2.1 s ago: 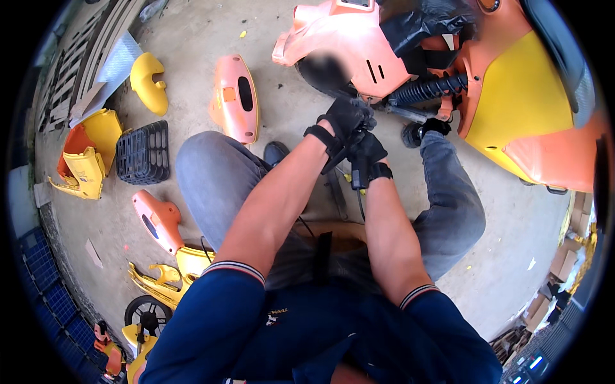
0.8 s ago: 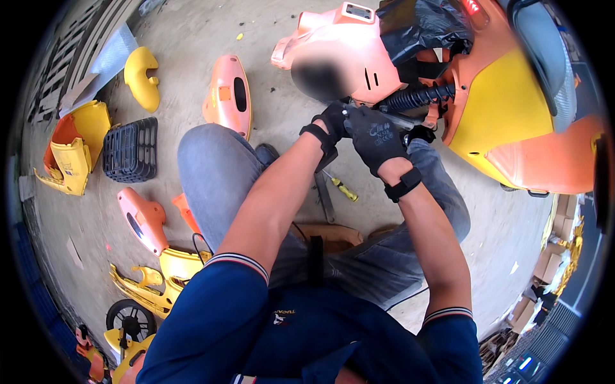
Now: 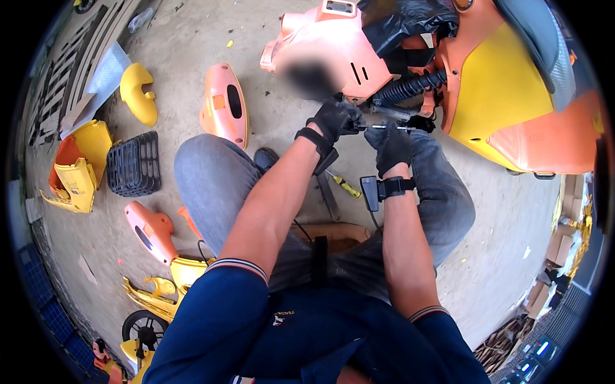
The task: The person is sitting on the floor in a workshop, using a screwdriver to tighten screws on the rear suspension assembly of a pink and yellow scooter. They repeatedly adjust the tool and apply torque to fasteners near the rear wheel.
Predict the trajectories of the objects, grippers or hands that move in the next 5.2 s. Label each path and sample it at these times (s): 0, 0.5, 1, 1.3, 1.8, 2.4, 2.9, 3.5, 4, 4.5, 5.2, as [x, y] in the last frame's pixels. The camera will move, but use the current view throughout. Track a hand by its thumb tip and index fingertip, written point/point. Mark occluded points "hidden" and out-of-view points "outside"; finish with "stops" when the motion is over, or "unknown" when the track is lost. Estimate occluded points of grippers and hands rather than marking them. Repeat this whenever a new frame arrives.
thin silver metal rod: [382, 127] [383, 123] [384, 118] [366, 113] [330, 117] hidden hidden [386, 119] [366, 132] [372, 128] [383, 120]
left hand: [357, 111]/[360, 111] [354, 114]/[358, 115] [357, 112]/[361, 112] [360, 110]/[361, 109] [353, 112]/[358, 106] [355, 116]/[359, 109] [353, 101]/[356, 99] [356, 114]/[360, 117] stops
right hand: [391, 121]/[385, 122] [350, 134]/[346, 141] [388, 115]/[384, 114] [360, 123]/[356, 115] [348, 124]/[340, 118] [344, 109]/[349, 107] [339, 93]/[347, 99] [400, 107]/[388, 112] [373, 127]/[367, 134] [325, 135]/[322, 129] [407, 109]/[396, 112]

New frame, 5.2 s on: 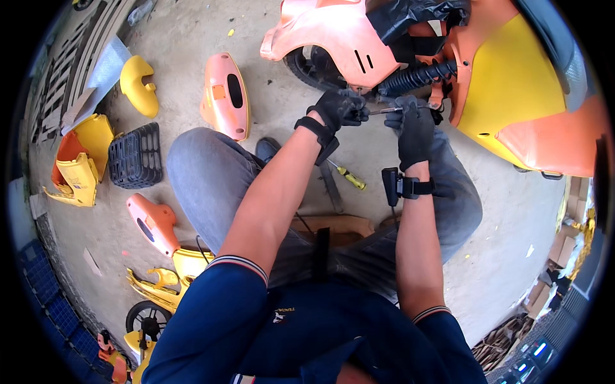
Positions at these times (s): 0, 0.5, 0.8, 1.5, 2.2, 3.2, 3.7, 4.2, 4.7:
black-handled screwdriver: hidden hidden hidden hidden hidden [371, 131] [369, 135] [366, 131] [361, 117]
thin silver metal rod: [389, 110] [375, 91] [348, 102] [381, 107] [365, 121] [375, 148] [374, 152] [371, 149] [366, 132]
left hand: [364, 99]/[365, 102] [367, 97]/[367, 98] [356, 90]/[363, 90] [364, 103]/[365, 104] [361, 101]/[360, 101] [343, 95]/[351, 89] [342, 62]/[342, 65] [341, 62]/[343, 67] [340, 64]/[346, 67]
right hand: [414, 100]/[402, 103] [363, 99]/[364, 96] [349, 108]/[350, 104] [390, 95]/[385, 100] [374, 120]/[369, 124] [374, 124]/[366, 129] [371, 125]/[365, 135] [367, 122]/[361, 133] [363, 108]/[355, 113]

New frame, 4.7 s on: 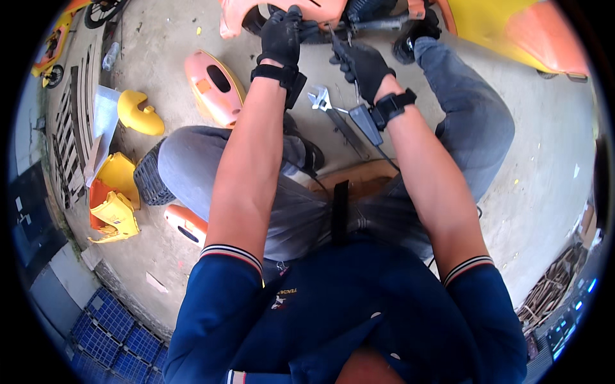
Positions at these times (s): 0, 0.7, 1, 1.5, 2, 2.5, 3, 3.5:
thin silver metal rod: [353, 65] [352, 61] [349, 61] [344, 63] [369, 40] [379, 39] [371, 52] [368, 52]
left hand: [295, 10]/[306, 12] [336, 57]/[336, 40] [330, 54]/[337, 42] [326, 52]/[336, 45] [332, 34]/[339, 36] [337, 36]/[344, 38] [344, 49]/[344, 40] [340, 60]/[344, 45]
right hand: [337, 42]/[333, 50] [332, 40]/[335, 46] [333, 39]/[333, 47] [334, 38]/[330, 49] [374, 19]/[371, 23] [393, 30]/[397, 28] [381, 58]/[383, 58] [387, 47]/[392, 45]

